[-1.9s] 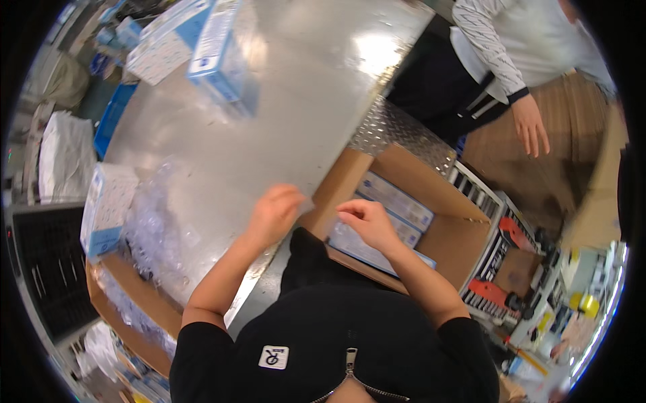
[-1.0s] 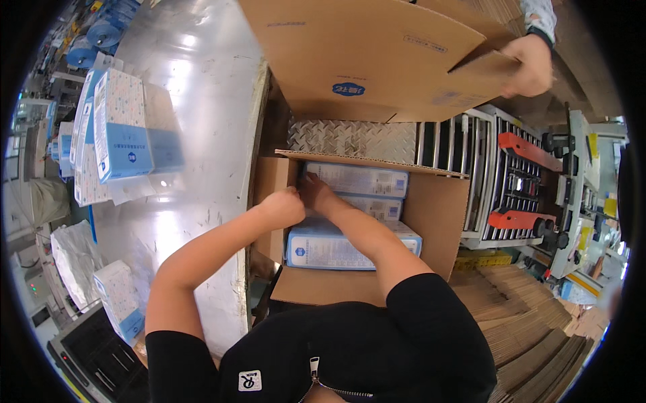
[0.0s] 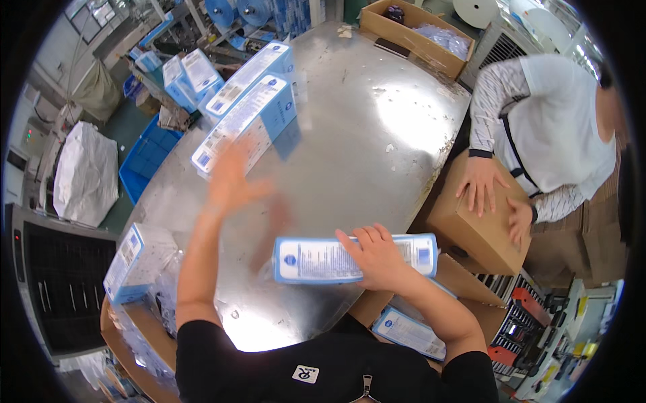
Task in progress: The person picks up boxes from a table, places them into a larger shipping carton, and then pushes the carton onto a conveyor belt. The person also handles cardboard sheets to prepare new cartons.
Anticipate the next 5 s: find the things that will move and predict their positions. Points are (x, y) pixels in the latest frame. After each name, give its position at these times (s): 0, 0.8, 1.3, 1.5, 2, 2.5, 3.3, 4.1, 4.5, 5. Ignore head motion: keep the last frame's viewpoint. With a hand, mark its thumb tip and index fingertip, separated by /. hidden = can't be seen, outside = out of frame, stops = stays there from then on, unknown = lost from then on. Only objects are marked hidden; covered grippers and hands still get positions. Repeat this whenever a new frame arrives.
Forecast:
brown shipping carton: (429, 307) (429, 307) (429, 307) (429, 307) (429, 307) (448, 331) (454, 318) (542, 332) (538, 351) (538, 351)
blue and white product box: (353, 259) (510, 351) (438, 290) (443, 279) (453, 299) (459, 306) hidden hidden hidden hidden
blue and white product box: (245, 126) (467, 292) (439, 308) (433, 311) (437, 321) (441, 326) hidden hidden hidden hidden
left hand: (264, 201)/(261, 152) (405, 288)/(459, 263) (409, 328)/(418, 316) (402, 307)/(415, 298) (417, 283)/(415, 270) (415, 322)/(425, 306) (416, 287)/(420, 269) (516, 301)/(516, 287) (438, 345)/(438, 341) (395, 284)/(397, 276)
right hand: (358, 275)/(339, 235) (510, 367)/(512, 346) (466, 346)/(489, 321) (445, 326)/(457, 304) (420, 309)/(440, 285) (454, 343)/(472, 327) (462, 329)/(467, 327) (522, 318)/(530, 312) (440, 376)/(441, 374) unknown

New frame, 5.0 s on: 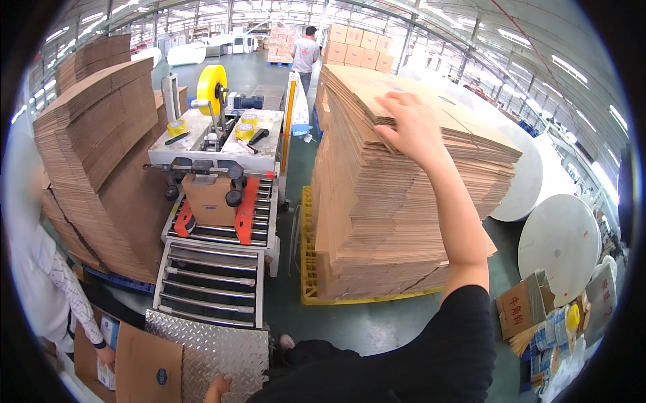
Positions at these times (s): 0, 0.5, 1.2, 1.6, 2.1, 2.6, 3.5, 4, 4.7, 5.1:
brown shipping carton: (424, 101) (427, 107) (243, 218) (195, 356) (187, 368) (200, 396) (199, 371) (228, 353) (212, 375) (205, 384)
left hand: (232, 378)/(226, 374) (261, 388)/(257, 386) (219, 393)/(193, 377) (173, 391)/(159, 383) outside outside (229, 374)/(208, 363) outside unknown
right hand: (384, 124)/(382, 105) (450, 152)/(445, 141) (215, 341)/(211, 339) (193, 343)/(170, 335) (207, 321)/(204, 305) outside (228, 261)/(226, 273) (232, 296)/(219, 295) (171, 332)/(158, 326) outside

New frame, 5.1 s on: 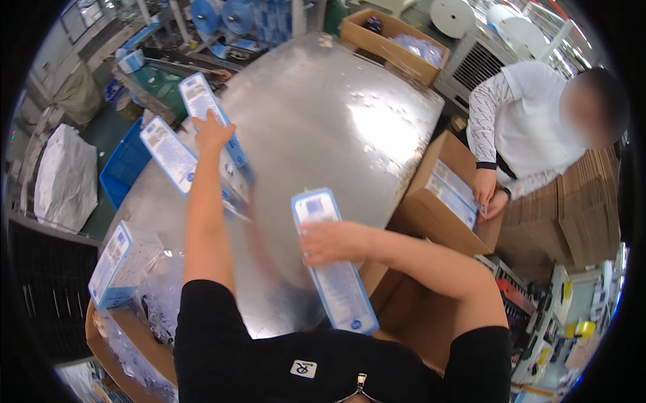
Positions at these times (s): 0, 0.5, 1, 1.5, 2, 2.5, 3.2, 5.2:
blue and white product box: (333, 262) (366, 292) (497, 325) (420, 294) hidden hidden hidden (420, 285)
blue and white product box: (212, 119) (320, 220) (464, 315) (401, 320) (405, 303) stops
blue and white product box: (174, 161) (174, 161) (174, 161) (195, 167) (217, 172) (348, 270) (374, 306) (401, 328)
blue and white product box: hidden hidden hidden hidden (239, 108) (224, 110) (324, 221) hidden
left hand: (230, 130)/(205, 112) (310, 229)/(329, 184) (407, 312)/(446, 300) (368, 313)/(374, 303) (224, 211)/(202, 174) (281, 120)/(279, 109) (321, 232)/(346, 193) (371, 291)/(362, 291)
right hand: (335, 254)/(306, 259) (339, 286)/(324, 270) (501, 340)/(496, 326) (413, 306)/(406, 281) (377, 276)/(368, 252) (357, 268)/(335, 245) (406, 319)/(415, 290) (371, 306)/(377, 283)

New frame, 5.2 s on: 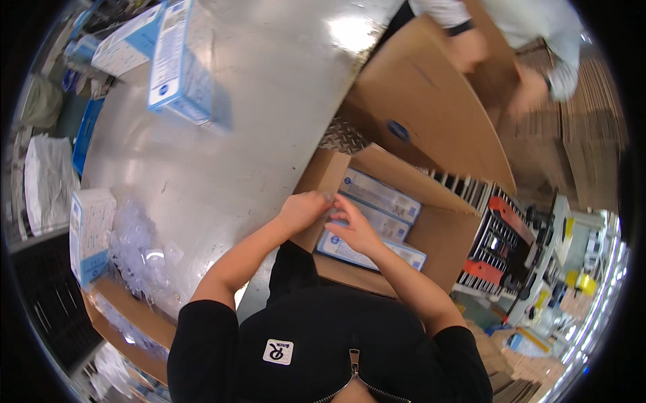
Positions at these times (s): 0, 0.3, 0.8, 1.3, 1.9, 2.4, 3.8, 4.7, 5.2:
brown shipping carton: (389, 222) (389, 222) (389, 222) (389, 222) (389, 222) (389, 222) (389, 222) (408, 240) (409, 234)
small clear plastic piece: (329, 200) (365, 238) (336, 215) (343, 193) hidden hidden hidden hidden hidden
blue and white product box: (180, 62) (180, 62) (180, 62) (180, 62) (215, 75) (271, 175) (396, 191) (421, 212) hidden
blue and white product box: (131, 42) (131, 42) (131, 42) (131, 42) (131, 42) (169, 76) (390, 227) (390, 227) hidden
left hand: (329, 205)/(318, 206) (359, 240)/(357, 244) (327, 216)/(325, 213) (309, 215)/(310, 203) (207, 110)/(191, 69) (182, 126)/(178, 92) (335, 203)/(344, 180) (364, 241)/(382, 223) (387, 200)/(402, 189)
right hand: (329, 225)/(336, 195) (360, 245)/(361, 235) (361, 229)/(353, 218) (346, 201)/(349, 203) (348, 185)/(350, 165) (278, 189)/(237, 158) (417, 242)/(433, 214) (409, 261)/(426, 243) (422, 254)/(440, 256)

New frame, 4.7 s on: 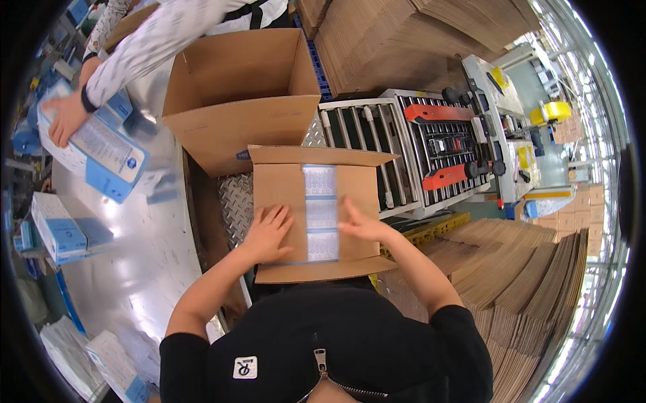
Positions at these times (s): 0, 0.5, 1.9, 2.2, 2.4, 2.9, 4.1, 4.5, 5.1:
brown shipping carton: (318, 215) (313, 210) (473, 143) (473, 143) (473, 143) (473, 143) hidden hidden hidden
brown shipping carton: hidden hidden hidden (564, 321) (564, 321) (541, 326) (311, 231) (264, 213) (316, 193)
left hand: (286, 242)/(289, 217) (275, 197)/(281, 178) (374, 195)/(370, 201) (289, 253)/(285, 251) (290, 205)/(288, 196) (286, 232)/(288, 226) (175, 225)/(157, 238) (234, 322)/(238, 278) (231, 215)/(237, 215)
right hand: (339, 229)/(351, 200) (358, 210)/(381, 197) (375, 259)/(374, 260) (429, 273)/(430, 276) (535, 337)/(545, 343) (514, 393)/(527, 392) (383, 269)/(397, 246) (274, 243)/(274, 235) (379, 185)/(376, 164)

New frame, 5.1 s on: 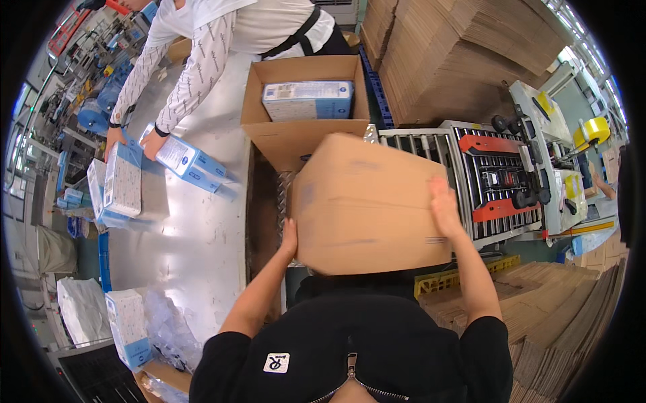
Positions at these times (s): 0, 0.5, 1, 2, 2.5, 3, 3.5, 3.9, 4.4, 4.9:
brown shipping carton: (368, 207) (344, 204) (362, 208) (332, 214) stops
blue and white product box: hidden (112, 194) (112, 194) (148, 168) (180, 205) (444, 183) (318, 203) (326, 221) (305, 219) (305, 219)
blue and white product box: hidden hidden hidden (140, 166) (155, 209) (273, 168) (331, 256) (310, 245) stops
blue and white product box: hidden hidden hidden (130, 166) (130, 166) (130, 166) (130, 166) (120, 171) (157, 193) (157, 201)
blue and white product box: hidden hidden hidden hidden hidden hidden (88, 173) (88, 173) (88, 173) (147, 180)
left hand: (287, 214)/(293, 217) (416, 253)/(413, 226) (306, 238)/(302, 237) (152, 201)/(140, 177) (167, 213)/(155, 181) (237, 216)/(225, 166) (307, 267)/(314, 258) (151, 160)/(139, 155) (147, 154)/(143, 152) (173, 208)/(171, 191)
right hand: (427, 206)/(427, 186) (435, 217)/(437, 196) (428, 209)/(423, 187) (197, 181)/(166, 173) (214, 207)/(184, 213) (465, 194)/(450, 182) (353, 223)/(325, 195) (325, 235)/(314, 219) (241, 198)/(205, 187) (234, 210)/(201, 202)

